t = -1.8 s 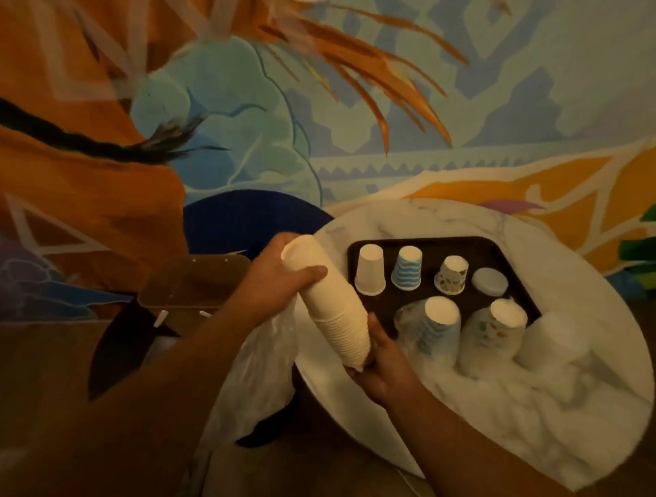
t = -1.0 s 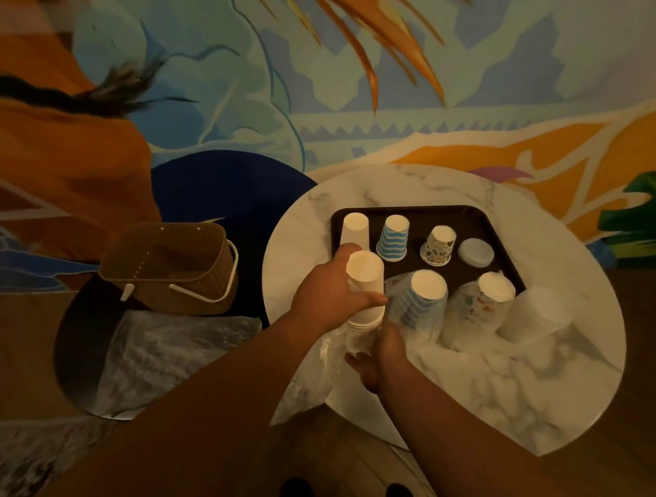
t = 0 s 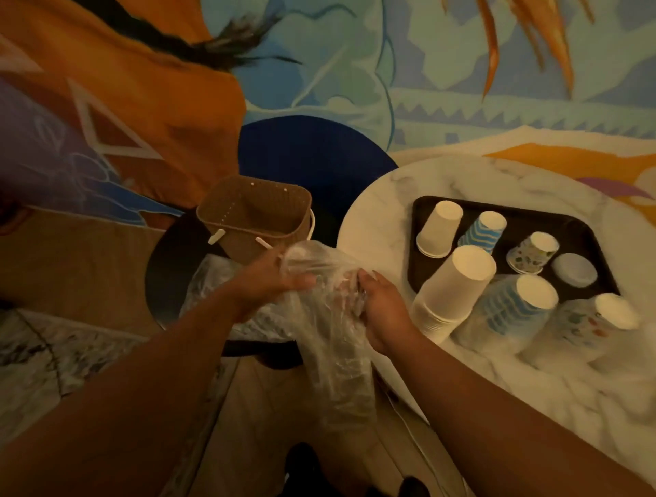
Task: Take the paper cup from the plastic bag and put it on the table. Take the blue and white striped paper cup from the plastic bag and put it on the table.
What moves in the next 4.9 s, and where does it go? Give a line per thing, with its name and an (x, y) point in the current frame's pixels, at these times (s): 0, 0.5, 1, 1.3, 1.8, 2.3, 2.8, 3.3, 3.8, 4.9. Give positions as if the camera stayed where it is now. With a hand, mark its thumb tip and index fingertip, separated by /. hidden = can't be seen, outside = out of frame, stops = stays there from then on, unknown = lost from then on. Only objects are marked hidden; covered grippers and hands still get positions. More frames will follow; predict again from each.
clear plastic bag: (330, 323) (250, 301) (233, 300) (231, 297) (239, 301) (238, 297) (260, 311) stops
stack of blue and white striped paper cups: (509, 315) (509, 315) (509, 315) (509, 315) (509, 315) (509, 315) (509, 315) (520, 336) (533, 360) (255, 171)
clear plastic bag: (497, 320) (497, 320) (497, 320) (497, 320) (497, 320) (497, 320) (497, 320) (514, 342) (533, 367) (317, 219)
left hand: (315, 283)/(302, 258) (263, 248)/(273, 221) (162, 276)/(162, 269) (167, 270)/(168, 269) (229, 322)/(239, 293) (230, 308)/(235, 282) (364, 336)/(361, 332) (571, 320)/(569, 272) (581, 355)/(580, 316) (239, 151)/(278, 159)
right hand: (360, 272)/(344, 274) (288, 257)/(290, 258) (307, 271)/(305, 274) (294, 291)/(308, 289) (251, 323)/(264, 298) (245, 317)/(264, 287) (335, 342)/(345, 339) (500, 415)/(488, 401) (498, 391)/(528, 349) (374, 214)/(381, 224)

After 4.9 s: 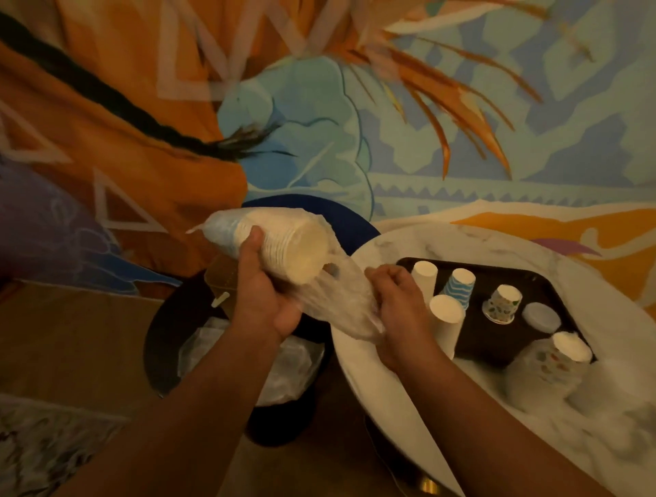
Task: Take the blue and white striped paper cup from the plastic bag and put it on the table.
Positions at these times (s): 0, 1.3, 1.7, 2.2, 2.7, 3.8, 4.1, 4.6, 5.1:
stack of blue and white striped paper cups: (269, 241) (251, 235) (256, 230) (302, 211) (336, 240) (403, 376) (486, 398) (490, 359) (488, 361)
clear plastic bag: (318, 277) (313, 258) (316, 243) (339, 260) (294, 228) (347, 429) (413, 455) (462, 441) (476, 433)
left hand: (264, 228)/(288, 232) (265, 222)/(275, 222) (272, 218)/(293, 215) (306, 203)/(273, 187) (213, 169)/(226, 166) (412, 388)/(409, 349) (518, 412)/(493, 365) (507, 363)/(484, 311) (532, 344)/(501, 306)
right hand: (363, 270)/(368, 277) (372, 238)/(375, 236) (335, 236)/(351, 233) (352, 273)/(352, 263) (365, 253)/(359, 243) (422, 372)/(394, 379) (491, 389)/(471, 400) (509, 360)/(490, 363) (503, 389)/(487, 393)

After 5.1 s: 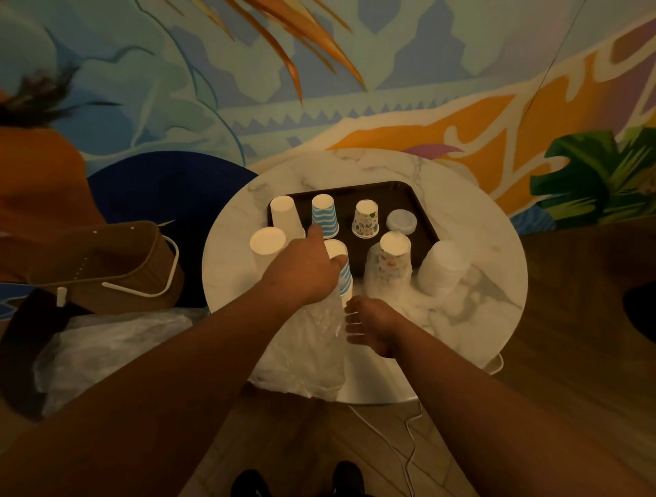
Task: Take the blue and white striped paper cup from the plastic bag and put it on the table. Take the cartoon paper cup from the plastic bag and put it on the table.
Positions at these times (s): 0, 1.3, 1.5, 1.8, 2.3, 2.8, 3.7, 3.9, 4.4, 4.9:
clear plastic bag: (305, 348) outside (2, 298) (52, 337) (115, 344) (129, 354) (112, 347) stops
clear plastic bag: (386, 274) (386, 274) (386, 274) (386, 274) (386, 274) (386, 274) (386, 274) (386, 274) (391, 284) (401, 272)
left hand: (342, 253)/(318, 224) outside outside (3, 310)/(1, 297) (104, 361)/(117, 340) (109, 385)/(117, 336) (184, 362)/(168, 358) (293, 384)/(288, 375) (409, 273)/(405, 233) (415, 249)/(399, 205)
right hand: (344, 299)/(336, 307) outside/(20, 235) (54, 241)/(44, 234) (118, 304)/(113, 305) (165, 331)/(176, 327) (140, 371)/(152, 328) (192, 359)/(202, 348) (292, 365)/(298, 353) (409, 339)/(410, 315) (428, 270)/(408, 269)

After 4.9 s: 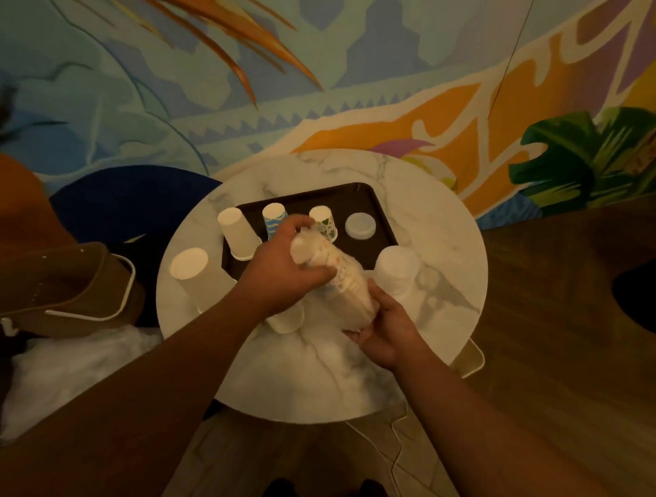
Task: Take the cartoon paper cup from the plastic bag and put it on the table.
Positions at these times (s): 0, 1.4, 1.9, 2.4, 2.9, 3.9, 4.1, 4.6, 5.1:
stack of cartoon paper cups: (336, 279) (175, 165) (184, 120) (143, 162) (150, 135) (94, 172) (64, 157) (199, 150) (203, 168)
clear plastic bag: (339, 286) (256, 196) (252, 172) (255, 168) (264, 161) (222, 176) (225, 202) (226, 260) (250, 238)
left hand: (335, 266)/(317, 220) (187, 143)/(249, 150) (239, 124)/(249, 147) (205, 136)/(215, 144) (214, 133)/(224, 130) (126, 101)/(205, 131) (97, 101)/(180, 111) (151, 130)/(244, 162) (177, 120)/(244, 171)
right hand: (364, 283)/(347, 281) (343, 181)/(344, 188) (280, 199)/(290, 193) (259, 169)/(256, 159) (281, 187)/(283, 146) (241, 188)/(236, 176) (252, 268)/(253, 265) (245, 145)/(236, 133) (265, 106)/(290, 136)

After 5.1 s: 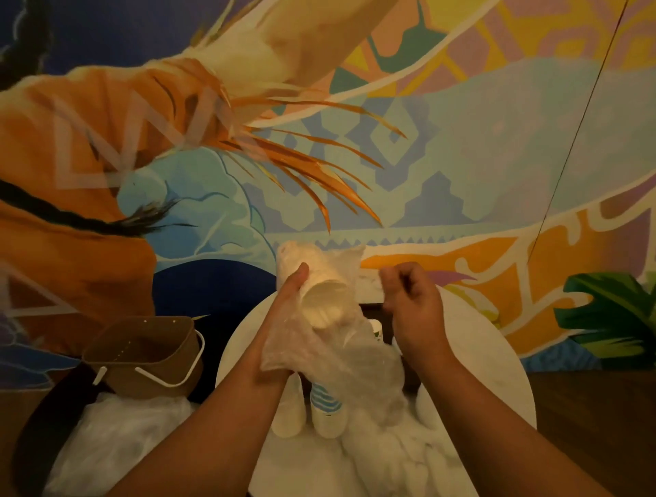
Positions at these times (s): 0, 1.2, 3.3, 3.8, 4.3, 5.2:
stack of cartoon paper cups: (313, 284) (269, 262) hidden (340, 288) (351, 313) (389, 304)
clear plastic bag: (333, 338) (319, 279) hidden (367, 312) (335, 295) (310, 364)
left hand: (319, 261)/(340, 291) (298, 246)/(300, 258) unknown
right hand: (376, 264)/(383, 279) (346, 309)/(341, 302) unknown

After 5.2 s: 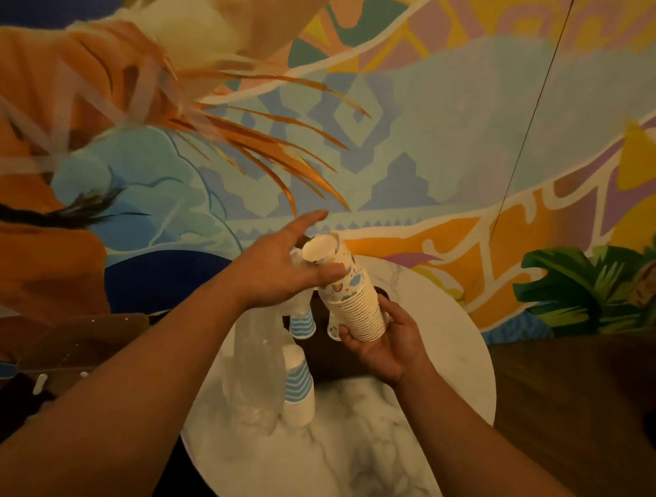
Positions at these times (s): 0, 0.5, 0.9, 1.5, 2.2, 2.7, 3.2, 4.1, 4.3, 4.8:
stack of cartoon paper cups: (346, 289) (359, 379) (357, 378) (346, 374) stops
clear plastic bag: (261, 359) (275, 357) (277, 359) (266, 337) (42, 266) outside (17, 436) (54, 441) (36, 436) (3, 421)
left hand: (346, 271)/(330, 214) (366, 370)/(361, 338) (362, 376)/(352, 337) (321, 226)/(317, 230) (31, 221)/(38, 213) outside (8, 433)/outside (40, 473)/(65, 438) (31, 439)/(38, 430) (112, 401)/(113, 408)
right hand: (373, 300)/(346, 291) (365, 369)/(350, 372) (360, 369)/(347, 373) (292, 273)/(299, 257) (142, 201)/(126, 205) (102, 298)/(106, 309) (112, 401)/(131, 403) (77, 475)/(105, 435) (70, 473)/(103, 431) (137, 436)/(152, 444)

